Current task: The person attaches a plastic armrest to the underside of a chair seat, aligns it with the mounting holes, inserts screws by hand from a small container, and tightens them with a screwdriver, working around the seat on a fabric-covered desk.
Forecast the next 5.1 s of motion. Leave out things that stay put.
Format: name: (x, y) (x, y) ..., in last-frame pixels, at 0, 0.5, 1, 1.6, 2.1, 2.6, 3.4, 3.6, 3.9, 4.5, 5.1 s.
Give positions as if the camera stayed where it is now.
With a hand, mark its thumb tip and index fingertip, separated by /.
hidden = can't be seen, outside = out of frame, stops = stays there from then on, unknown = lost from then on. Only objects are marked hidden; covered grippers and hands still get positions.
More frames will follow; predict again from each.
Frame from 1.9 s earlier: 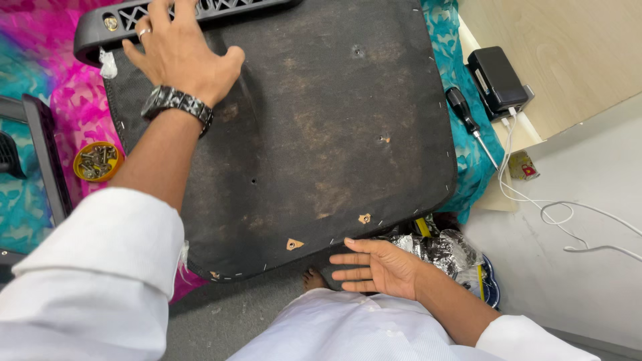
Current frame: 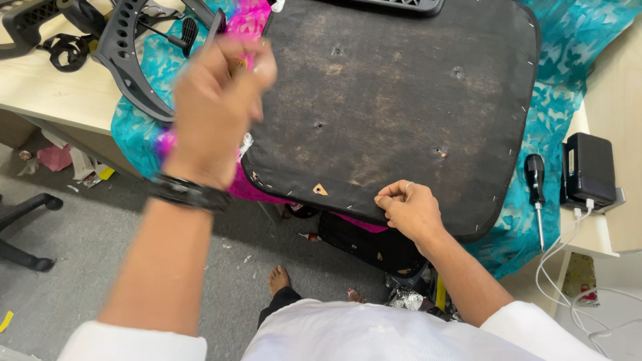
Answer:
black plastic armrest with lattice bar: (150, 62) (150, 62) (150, 62) (150, 44) (129, 38) (81, 59) (18, 262) (108, 274) (240, 253) (314, 215) (302, 206)
right hand: (379, 199)/(380, 201) (380, 193)/(386, 199) (385, 192)/(386, 198) (384, 193)/(387, 201) (383, 189)/(385, 203) (382, 187)/(386, 200) (366, 206)/(370, 210) (357, 227)/(364, 228) (363, 240)/(379, 254) (386, 225)/(379, 247) (368, 226)/(373, 237)

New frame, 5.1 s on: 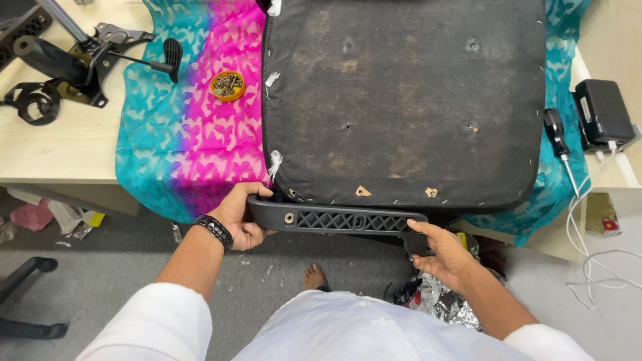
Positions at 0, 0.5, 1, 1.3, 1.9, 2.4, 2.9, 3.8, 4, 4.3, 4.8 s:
black plastic armrest with lattice bar: (339, 219) (356, 199) (357, 195) (359, 193) (363, 200) (365, 207) (362, 207) (358, 207) (358, 205) stops
left hand: (269, 192)/(273, 207) (278, 186)/(295, 201) (297, 197)/(299, 197) (301, 196)/(293, 193) (301, 202)/(291, 207) (303, 209)/(295, 213) (302, 208)/(293, 215) (298, 208)/(293, 206) (298, 209)/(289, 203) (298, 209)/(285, 199) (296, 209)/(281, 196)
right hand: (411, 222)/(413, 229) (435, 198)/(446, 201) (429, 199)/(461, 197) (425, 188)/(415, 220) (392, 178)/(387, 194) (392, 186)/(385, 202) (388, 181)/(381, 206) (419, 238)/(446, 244) (421, 234)/(458, 213) (421, 230)/(454, 209) (416, 224)/(451, 196)

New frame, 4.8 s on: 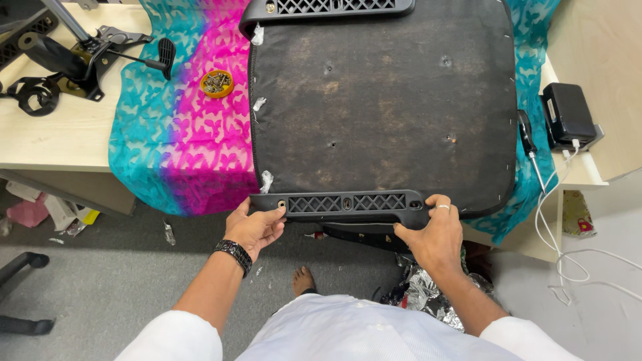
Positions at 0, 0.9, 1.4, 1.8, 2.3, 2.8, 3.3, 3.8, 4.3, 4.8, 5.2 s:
left hand: (282, 210)/(267, 198) (283, 212)/(261, 199) (284, 211)/(262, 198) (276, 206)/(271, 204) (267, 201)/(271, 206) (272, 187)/(260, 197) (274, 186)/(278, 199) (273, 193)/(276, 200) stops
right hand: (396, 228)/(429, 202) (394, 227)/(430, 188) (394, 229)/(431, 190) (396, 225)/(431, 190) (395, 227)/(431, 191) (400, 227)/(436, 192) stops

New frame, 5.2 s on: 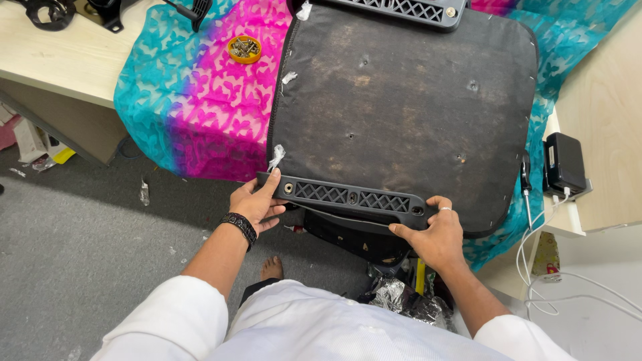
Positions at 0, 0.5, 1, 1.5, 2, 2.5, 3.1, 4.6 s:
black plastic armrest with lattice bar: (345, 199) (345, 199) (348, 200) (353, 197) (353, 194) (340, 182) (327, 181) (330, 185)
left hand: (278, 171)/(270, 181) (277, 170)/(270, 183) (311, 191)/(244, 165) (340, 215)/(332, 178) (340, 216)/(334, 182) (296, 162)/(280, 138) (236, 73)/(229, 63) (248, 61)/(245, 56)
right hand: (392, 229)/(431, 204) (390, 230)/(429, 204) (388, 230)/(427, 202) (387, 230)/(427, 202) (355, 214)/(371, 181) (344, 216)/(355, 186) (339, 217)/(354, 190) (353, 208)/(363, 202)

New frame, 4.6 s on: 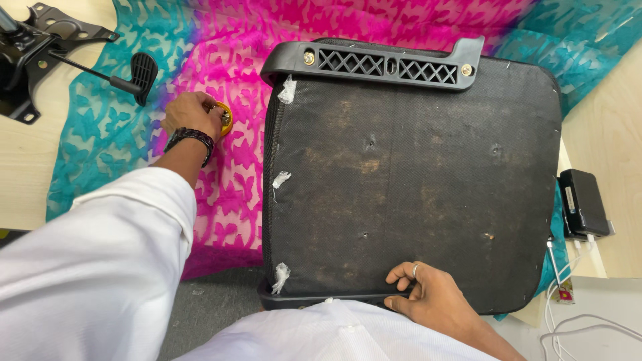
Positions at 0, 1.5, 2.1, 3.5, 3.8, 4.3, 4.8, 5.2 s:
black plastic armrest with lattice bar: (361, 299) (372, 319) (372, 319) (372, 319) (372, 319) (372, 319) (372, 319) (376, 303)
metal screw: hidden (321, 206) (322, 205) (320, 217) (331, 205) (348, 209) (340, 224) (337, 231)
left hand: (217, 111)/(213, 103) (315, 224)/(322, 200) (316, 221)/(323, 197) (310, 210)/(315, 210) (269, 182)/(273, 182) (223, 131)/(227, 125) (340, 232)/(339, 220) (337, 241)/(333, 232)
right hand: (383, 303)/(391, 288) (324, 211)/(329, 201) (326, 207)/(327, 192) (320, 224)/(321, 196) (339, 207)/(343, 184) (360, 208)/(358, 205) (347, 220)/(348, 211) (420, 312)/(414, 280)

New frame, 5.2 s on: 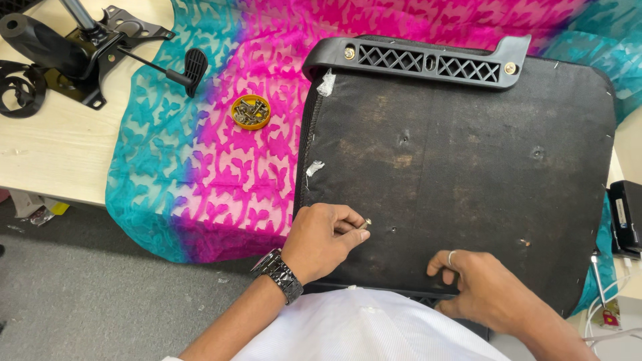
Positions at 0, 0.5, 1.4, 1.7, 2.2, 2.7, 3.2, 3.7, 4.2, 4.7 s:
black plastic armrest with lattice bar: (401, 294) (395, 299) (395, 321) (411, 340) outside outside (392, 360) (393, 359) (393, 354) outside
metal screw: (365, 224) (369, 226) hidden hidden (319, 293) (316, 292) (315, 291) (315, 286) (313, 302) (316, 285)
left hand: (365, 232)/(361, 225) (370, 234)/(368, 225) (328, 278)/(324, 262) (324, 304)/(326, 287) (320, 305)/(315, 291) (314, 303)/(311, 289) (312, 300)/(309, 288) (312, 296)/(308, 284) (302, 293)/(309, 296) (311, 281)/(283, 243)
right hand: (446, 314)/(441, 282) (450, 318)/(433, 282) (430, 317)/(438, 276) (433, 312)/(439, 274) (428, 309)/(437, 271) (430, 311)/(439, 270) (430, 311)/(444, 270) (431, 309)/(442, 270) (431, 308)/(443, 270) (424, 310)/(441, 270)

